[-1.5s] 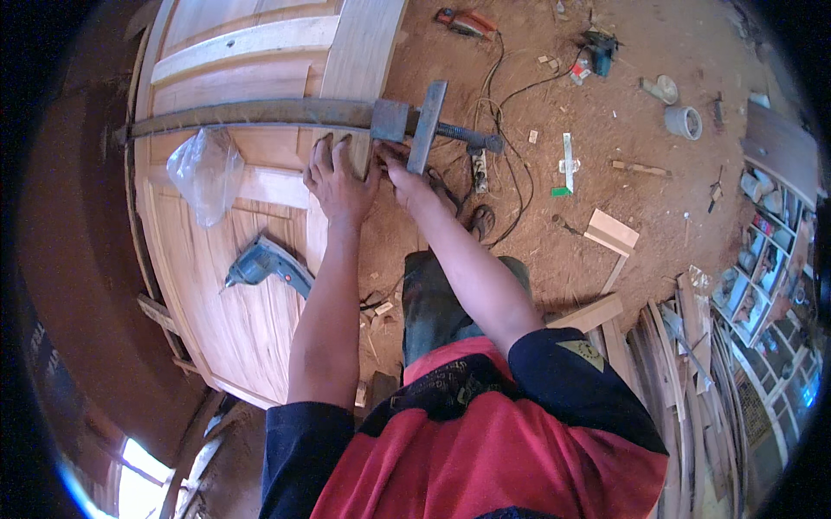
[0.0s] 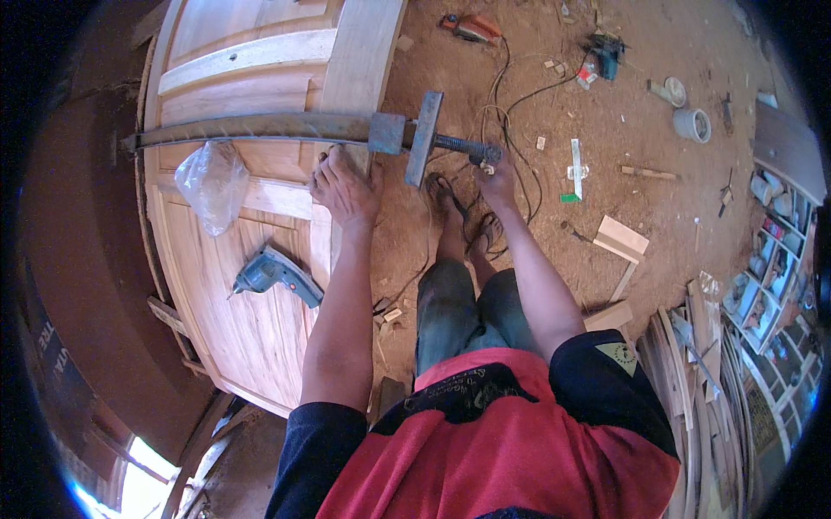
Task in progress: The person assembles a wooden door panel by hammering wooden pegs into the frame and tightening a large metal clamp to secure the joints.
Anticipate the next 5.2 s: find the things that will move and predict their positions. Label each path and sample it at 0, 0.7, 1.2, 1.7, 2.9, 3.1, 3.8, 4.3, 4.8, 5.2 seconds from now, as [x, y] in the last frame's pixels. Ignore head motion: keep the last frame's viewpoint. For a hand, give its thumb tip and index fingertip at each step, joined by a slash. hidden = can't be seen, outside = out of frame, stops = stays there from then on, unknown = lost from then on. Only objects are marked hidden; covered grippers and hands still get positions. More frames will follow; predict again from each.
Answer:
metal bar clamp crank handle: [491, 158] [493, 157] [467, 202] [497, 154] [487, 132] [473, 168] [441, 197] [494, 115] [504, 157] [507, 153]
left hand: [376, 165]/[335, 146] [378, 164]/[333, 136] [379, 164]/[336, 135] [381, 164]/[338, 133] stops
right hand: [477, 167]/[488, 151] [531, 154]/[488, 160] [468, 230]/[454, 226] [490, 133]/[474, 129] [487, 110]/[485, 95] [465, 179]/[470, 171] [486, 190]/[488, 196] [513, 43]/[521, 58] [489, 129]/[482, 139] [492, 155]/[492, 145]

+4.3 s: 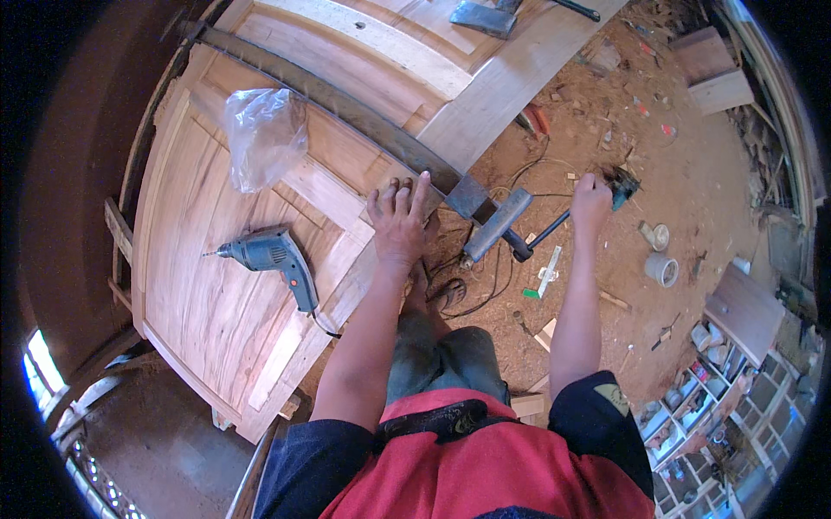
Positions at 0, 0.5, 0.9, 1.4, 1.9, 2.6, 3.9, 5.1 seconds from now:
metal bar clamp crank handle: [551, 228] [521, 251] [525, 248] [494, 281] [505, 297] [534, 276] [548, 227] [540, 226]
right hand: [586, 175]/[581, 186] [511, 217]/[499, 222] [502, 239]/[506, 231] [506, 279]/[478, 288] [490, 310]/[510, 290] [528, 266]/[526, 272] [572, 168]/[572, 183] [543, 173]/[550, 185]

